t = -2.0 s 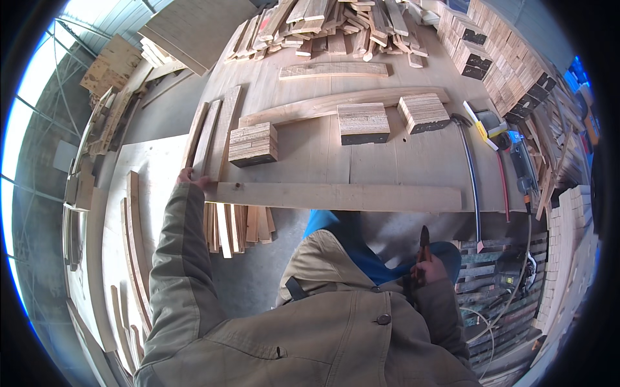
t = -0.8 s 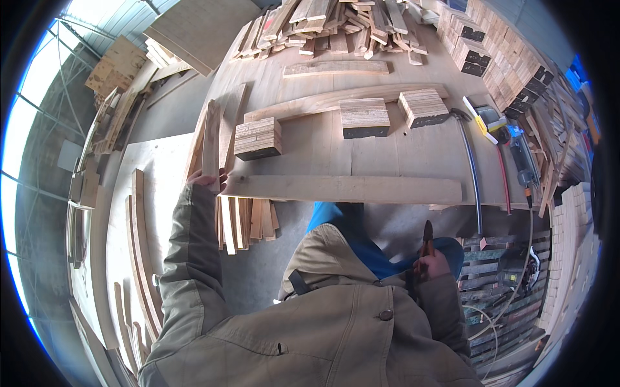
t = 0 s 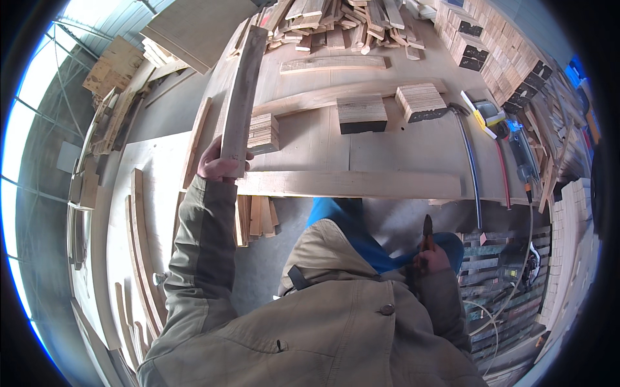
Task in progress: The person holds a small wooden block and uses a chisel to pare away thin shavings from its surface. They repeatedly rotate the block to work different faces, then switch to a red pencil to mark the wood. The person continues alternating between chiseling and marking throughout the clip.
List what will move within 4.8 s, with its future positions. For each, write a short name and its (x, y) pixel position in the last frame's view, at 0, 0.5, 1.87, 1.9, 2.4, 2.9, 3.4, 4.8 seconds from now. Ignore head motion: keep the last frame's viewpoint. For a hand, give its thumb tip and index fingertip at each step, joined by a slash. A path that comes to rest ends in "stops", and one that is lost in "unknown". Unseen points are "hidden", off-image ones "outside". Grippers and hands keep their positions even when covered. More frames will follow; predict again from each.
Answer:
orange-handled pliers: (428, 238) (425, 239) (426, 236) (427, 236) (429, 237) (428, 236) (428, 236) (441, 215)
pale wooden slat with reddish grain: (243, 100) (367, 174) (373, 142) (373, 142) (391, 136) (369, 93) (337, 136) (393, 200)
left hand: (229, 165)/(241, 138) (290, 187)/(303, 166) (363, 156)/(365, 135) (369, 154)/(374, 131) (387, 145)/(392, 123) (346, 69)/(339, 67) (249, 128)/(262, 126) (346, 245)/(347, 231)
right hand: (422, 254)/(420, 247) (419, 253)/(417, 251) (420, 252)/(419, 249) (420, 252)/(418, 249) (422, 253)/(420, 251) (423, 251)/(420, 246) (422, 251)/(419, 246) (423, 243)/(428, 219)

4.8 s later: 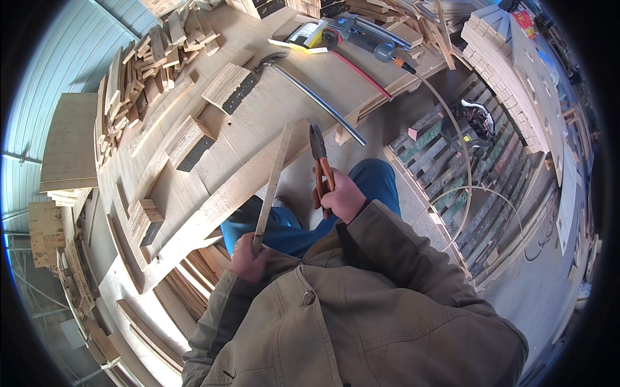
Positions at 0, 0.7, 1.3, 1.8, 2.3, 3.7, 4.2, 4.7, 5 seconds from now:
orange-handled pliers: (322, 163) (315, 167) (312, 168) (314, 169) (310, 157) (302, 160) (303, 160) (307, 160) (309, 160)
right hand: (322, 201)/(314, 176) (326, 200)/(319, 175) (324, 195)/(320, 179) (324, 196)/(320, 179) (308, 196)/(303, 176) (288, 193)/(294, 177) (288, 195)/(290, 180) (300, 193)/(303, 178) (304, 198)/(304, 182)

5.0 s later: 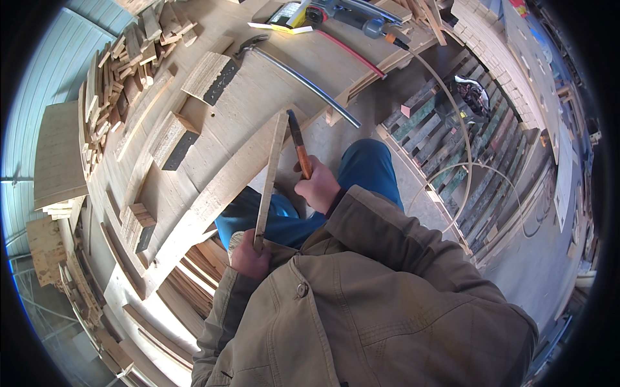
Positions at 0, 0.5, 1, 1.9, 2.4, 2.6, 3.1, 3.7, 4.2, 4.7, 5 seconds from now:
orange-handled pliers: (300, 146) (305, 145) (308, 143) (313, 143) (322, 150) (333, 167) (326, 157) (339, 153) (340, 159) (342, 164) (344, 164)
pale wooden slat with reddish grain: (270, 177) (271, 178) (270, 178) (268, 179) (261, 184) (260, 187) (265, 184) (258, 175) (115, 198) (101, 182) (68, 131)
left hand: (267, 247)/(259, 231) (268, 248)/(260, 233) (266, 247)/(257, 232) (262, 248)/(254, 230) (258, 259)/(257, 241) (258, 258)/(258, 242) (258, 254)/(257, 235) (256, 251)/(252, 236) (160, 246)/(157, 241) (136, 234)/(124, 224) (79, 162)/(75, 167)
right hand: (297, 186)/(297, 170) (306, 185)/(304, 169) (314, 184)/(309, 167) (321, 184)/(315, 169) (342, 183)/(330, 169) (349, 198)/(339, 184) (341, 180)/(332, 168) (349, 182)/(337, 165) (352, 188)/(339, 173) (353, 192)/(341, 177) (355, 192)/(343, 178)

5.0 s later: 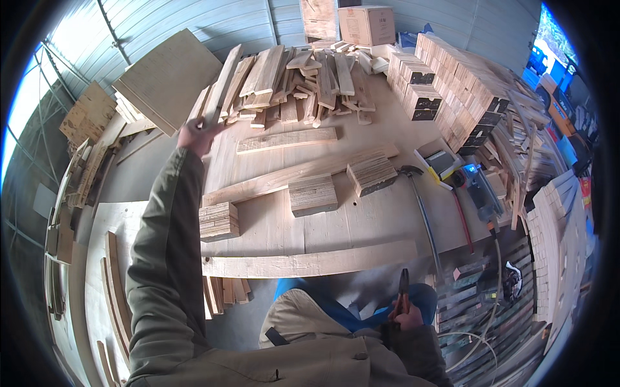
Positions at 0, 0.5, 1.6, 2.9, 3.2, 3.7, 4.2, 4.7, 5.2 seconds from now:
orange-handled pliers: (402, 294) (400, 291) (403, 288) (403, 295) (404, 292) (392, 271) (391, 268) stops
pale wooden slat with reddish grain: (222, 85) (271, 72) stops
narrow brownish wooden slat: hidden hidden (164, 212) (258, 225) (353, 259) (355, 275) stops
left hand: (217, 124)/(205, 119) (202, 148)/(193, 146) (166, 249)/(150, 241) (250, 294)/(251, 279) (314, 315)/(317, 297) (319, 324)/(319, 306) (321, 324)/(322, 309) stops
right hand: (397, 318)/(394, 303) (396, 314)/(394, 300) (399, 312)/(396, 298) (396, 322)/(391, 303) (393, 322)/(390, 300) (376, 299)/(377, 282) (368, 293)/(371, 279) (362, 283)/(365, 273) (360, 284)/(365, 274)

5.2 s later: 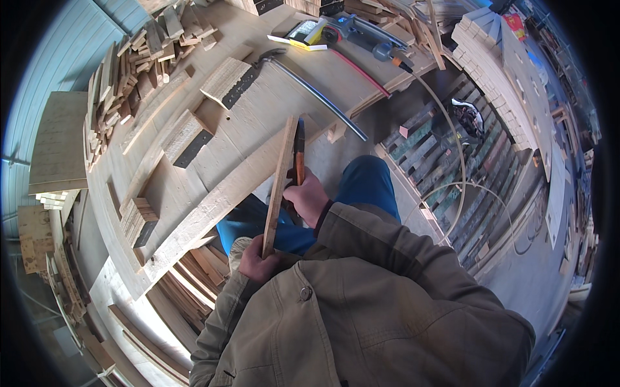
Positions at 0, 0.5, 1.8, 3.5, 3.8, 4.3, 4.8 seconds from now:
orange-handled pliers: (300, 154) (300, 154) (314, 157) (312, 167) stops
left hand: (279, 255)/(273, 240) (283, 263)/(274, 238) (281, 265)/(278, 238) (272, 256)/(264, 234) (272, 255)/(263, 232) (273, 257)/(262, 235) (278, 260)/(264, 238)
right hand: (284, 191)/(284, 178) (285, 190)/(290, 181) (302, 196)/(303, 181) (305, 199)/(297, 187) (300, 199)/(296, 194) (298, 200)/(301, 197) (305, 205)/(305, 196)

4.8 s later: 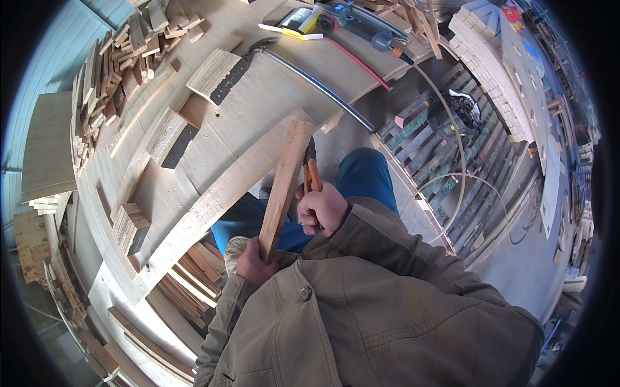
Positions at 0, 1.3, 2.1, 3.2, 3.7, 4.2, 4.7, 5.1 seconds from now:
orange-handled pliers: (311, 164) (323, 174) (310, 171) (305, 165) (307, 167) (308, 167) (308, 167) (308, 172)
narrow brownish wooden slat: (284, 188) (264, 192) (254, 195) (247, 199) stops
left hand: (275, 260)/(260, 238) (256, 282)/(265, 253) (248, 280)/(268, 255) (240, 277)/(242, 256) unknown
right hand: (302, 206)/(302, 196) (331, 202)/(321, 183) (325, 204)/(304, 190) (323, 184)/(323, 172) (325, 186)/(326, 177) (326, 187)/(326, 176) (323, 190)/(324, 177) (317, 197)/(323, 190)

